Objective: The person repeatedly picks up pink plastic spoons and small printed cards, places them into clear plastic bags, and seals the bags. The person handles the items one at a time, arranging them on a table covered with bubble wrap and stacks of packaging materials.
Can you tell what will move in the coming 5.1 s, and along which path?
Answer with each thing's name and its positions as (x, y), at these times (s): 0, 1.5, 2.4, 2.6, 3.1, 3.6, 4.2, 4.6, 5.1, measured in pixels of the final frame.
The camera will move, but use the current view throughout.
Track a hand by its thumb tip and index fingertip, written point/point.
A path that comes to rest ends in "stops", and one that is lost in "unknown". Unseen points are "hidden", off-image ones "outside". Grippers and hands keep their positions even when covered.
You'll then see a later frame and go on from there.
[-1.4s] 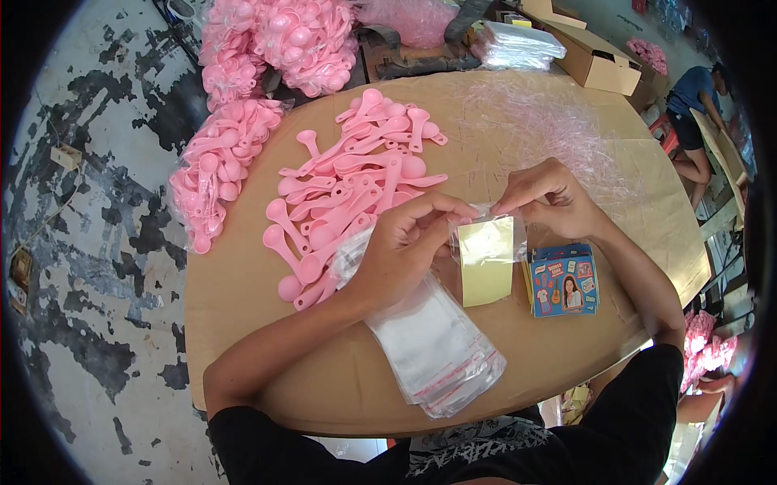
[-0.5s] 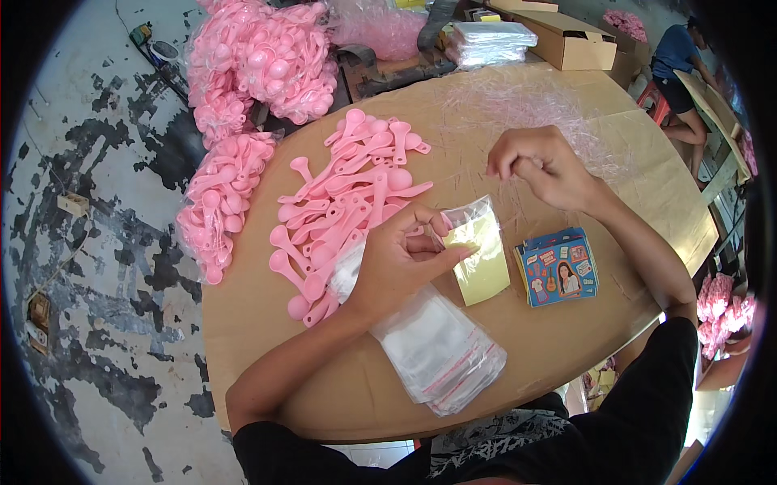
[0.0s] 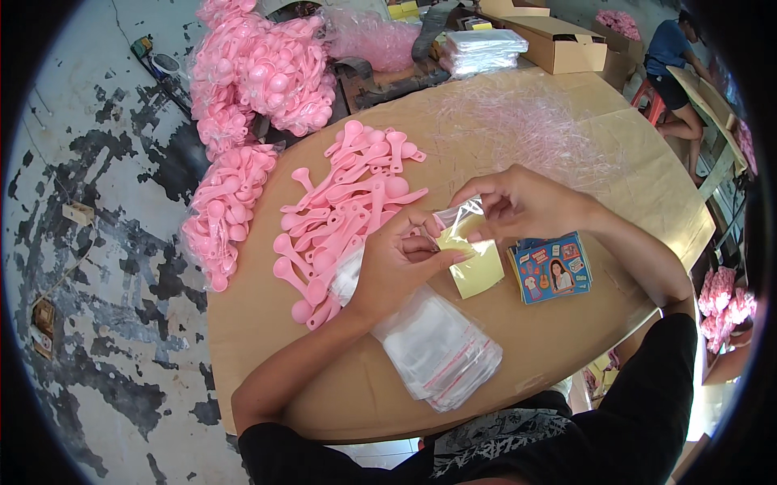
clear plastic bag: hidden (446, 280) (432, 228) (423, 227) (410, 217) (397, 216) (413, 224) (413, 220) (436, 233)
blue printed card with yellow back: (552, 269) (552, 269) (558, 269) (549, 253) (480, 198) (456, 209) (452, 244) (446, 229) (425, 235)
left hand: (457, 255)/(436, 232) (427, 257)/(435, 226) (422, 214)/(440, 205) (427, 223)/(440, 214) (409, 211)/(426, 200) (396, 206)/(423, 195) (409, 212)/(430, 197) (412, 216)/(433, 203) (417, 220)/(427, 185)
right hand: (479, 239)/(461, 212) (468, 265)/(482, 268) (554, 249)/(540, 215) (547, 243)/(536, 219) (488, 181)/(485, 183) (470, 193)/(464, 188) (462, 220)/(461, 217) (459, 231)/(452, 229) (450, 229)/(444, 236)

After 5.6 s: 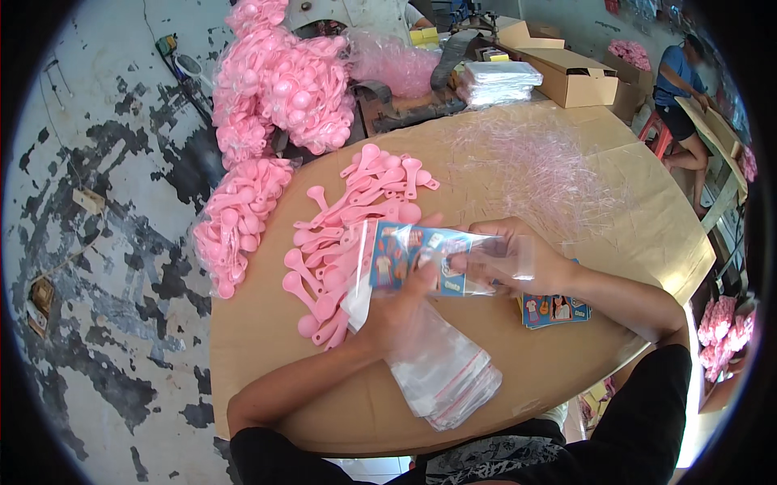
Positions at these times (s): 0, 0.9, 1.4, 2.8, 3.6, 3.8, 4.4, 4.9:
clear plastic bag: (444, 259) (450, 255) (459, 264) (451, 250) (457, 244) (460, 251) (465, 260) (461, 268)
blue printed card with yellow back: (420, 258) (410, 261) (424, 264) (417, 254) (468, 285) (469, 291) (474, 299) (470, 297)
pink plastic spoon: hidden hidden (419, 180) (484, 250) (449, 264) (451, 269) stops
left hand: (426, 254)/(435, 218) (459, 267)/(442, 238) (468, 272)/(457, 242) (449, 273)/(435, 219) (468, 281)/(471, 245) (468, 283)/(481, 256) (442, 255)/(469, 250) (431, 244)/(462, 236)
right hand: (457, 262)/(452, 268) (478, 97)/(476, 118) (423, 197)/(435, 188) (527, 231)/(517, 221) (440, 182)/(436, 159) (447, 207)/(446, 204) (442, 182)/(439, 176) (443, 204)/(428, 186)

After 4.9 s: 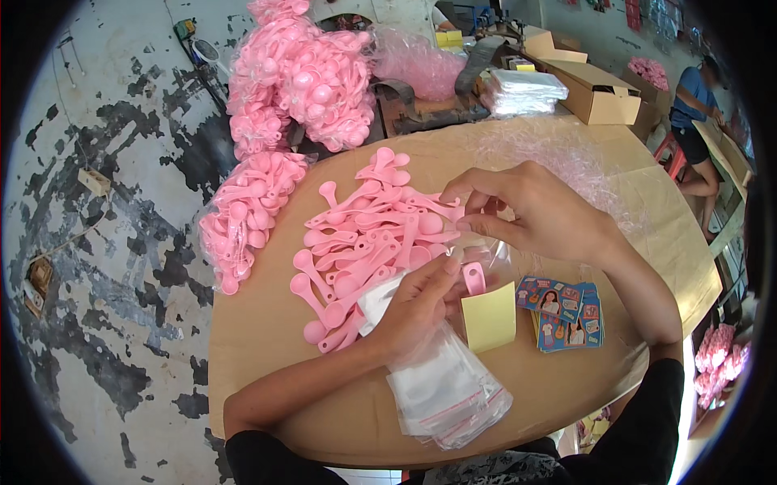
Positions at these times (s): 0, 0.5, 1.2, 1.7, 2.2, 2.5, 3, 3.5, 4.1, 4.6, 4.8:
clear plastic bag: (484, 287) (484, 295) (486, 300) (489, 284) (479, 287) (485, 286) (489, 296) (500, 303) (499, 313) (507, 303) (610, 251)
blue printed card with yellow back: (489, 318) (488, 321) (488, 324) (494, 310) (487, 307) (489, 311) (489, 310) (502, 311) (500, 321) (507, 314) (610, 261)
pink plastic spoon: (476, 286) (471, 289) (468, 292) (476, 277) (467, 269) (477, 278) (473, 275) (484, 282) (484, 281) (489, 272) hidden
left hand: (455, 260)/(486, 253) (444, 264)/(451, 233) (451, 270)/(456, 236) (451, 261)/(465, 245) (456, 259)/(468, 241) (458, 264)/(474, 247) (460, 265)/(478, 248) (466, 277)/(480, 266) (481, 296)/(479, 284) (494, 307)/(486, 270) (488, 303)/(483, 263)
right hand: (473, 220)/(459, 199) (473, 236)/(466, 221) (486, 211)/(491, 201) (575, 163)/(571, 161) (491, 273)/(486, 266) (491, 267)/(481, 258) (501, 262)/(484, 253) (527, 262)/(504, 267) (527, 279)/(512, 286) (524, 269)/(508, 234) (622, 224)/(612, 193)

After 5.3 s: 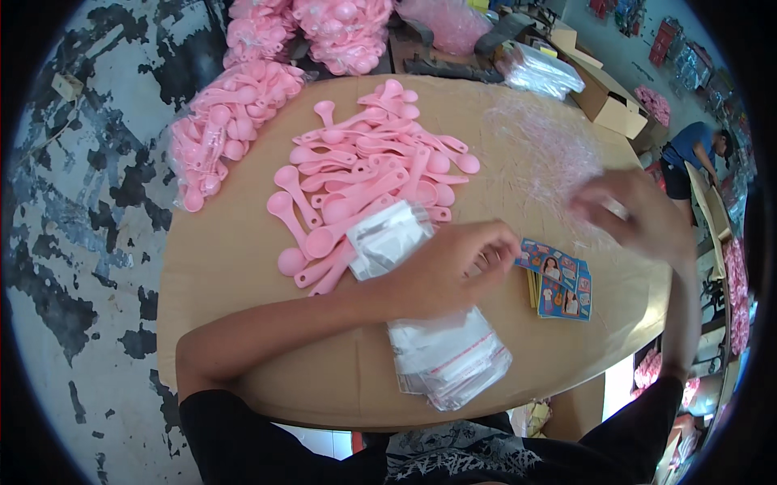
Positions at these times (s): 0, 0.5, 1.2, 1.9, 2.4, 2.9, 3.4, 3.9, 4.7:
pile of pink plastic spoons: (370, 172) (376, 173) (402, 188) (427, 198) (455, 204) stops
left hand: (506, 269)/(514, 252) (517, 284)/(527, 267) (513, 282)/(519, 268) (505, 281)/(514, 275) (499, 306)/(513, 277) (486, 308)/(508, 278) (488, 313)/(512, 284) (490, 315)/(517, 286) (501, 237)/(508, 234)
right hand: (584, 212)/(579, 204) (352, 116)/(349, 101) (406, 109)/(410, 103) (459, 148)/(457, 143) (583, 385)/(572, 385) (586, 428)/(566, 422) (589, 432)/(574, 422) (587, 426)/(562, 412) (477, 396)/(466, 374)

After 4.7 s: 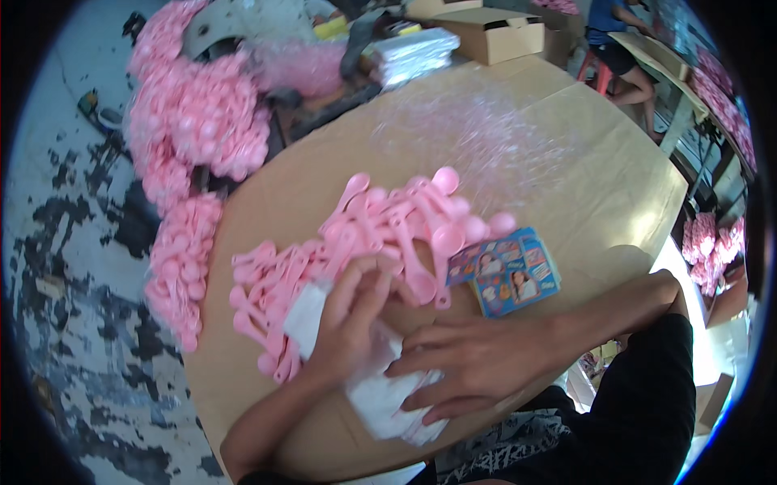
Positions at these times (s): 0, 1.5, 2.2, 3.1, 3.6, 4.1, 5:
blue printed card with yellow back: (484, 261) (484, 261) (484, 261) (484, 261) (484, 261) (484, 260) (364, 132)
clear plastic bag: hidden (294, 353) (325, 350) (358, 245) (413, 156) (356, 153) (347, 164)
left hand: (381, 279)/(398, 265) (197, 274)/(278, 286) (308, 363)/(283, 356) (287, 198)/(279, 205) (375, 133)/(407, 141) (334, 126)/(357, 115) (359, 146)/(368, 119)
right hand: (437, 422)/(414, 408) (406, 370)/(417, 328) (399, 367)/(384, 347) (413, 220)/(398, 212) (419, 107)/(405, 124) (475, 235)/(473, 225) (414, 163)/(380, 123)

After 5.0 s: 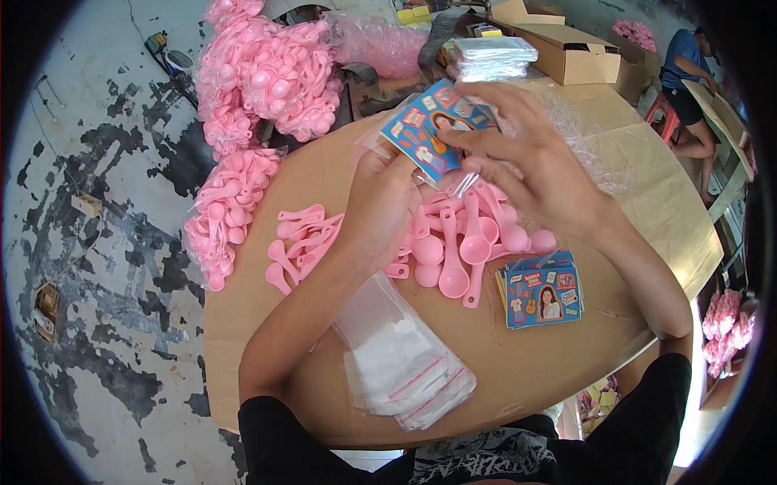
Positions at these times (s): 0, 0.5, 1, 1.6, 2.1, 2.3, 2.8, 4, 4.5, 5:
blue printed card with yellow back: (437, 127) (512, 191) (512, 211) (470, 169) (445, 153) (440, 144) (328, 113) (380, 138) (490, 139) (465, 200)
blue printed card with yellow back: hidden (542, 229) (544, 292) stops
clear plastic bag: (415, 152) (394, 126) (392, 128) (424, 145) (454, 151) (454, 148) (365, 98) (426, 137) (510, 116) (453, 165)
pink plastic spoon: hidden hidden hidden hidden hidden hidden hidden (459, 139) (523, 111) (442, 172)
left hand: (429, 138)/(442, 115) (403, 118)/(419, 109) (393, 111)/(403, 107) (429, 131)/(434, 119) (462, 148)/(460, 124) (388, 111)/(416, 88) (355, 99)/(354, 64) (409, 130)/(406, 109) (381, 100)/(386, 96) (482, 190)/(485, 173)
right hand: (476, 166)/(453, 122) (532, 225)/(520, 206) (524, 239)/(527, 228) (484, 187)/(479, 188) (472, 167)/(468, 176) (469, 147)/(461, 157) (484, 183)/(468, 179) (499, 129)/(478, 133) (544, 77)/(539, 71) (444, 96)/(450, 87)

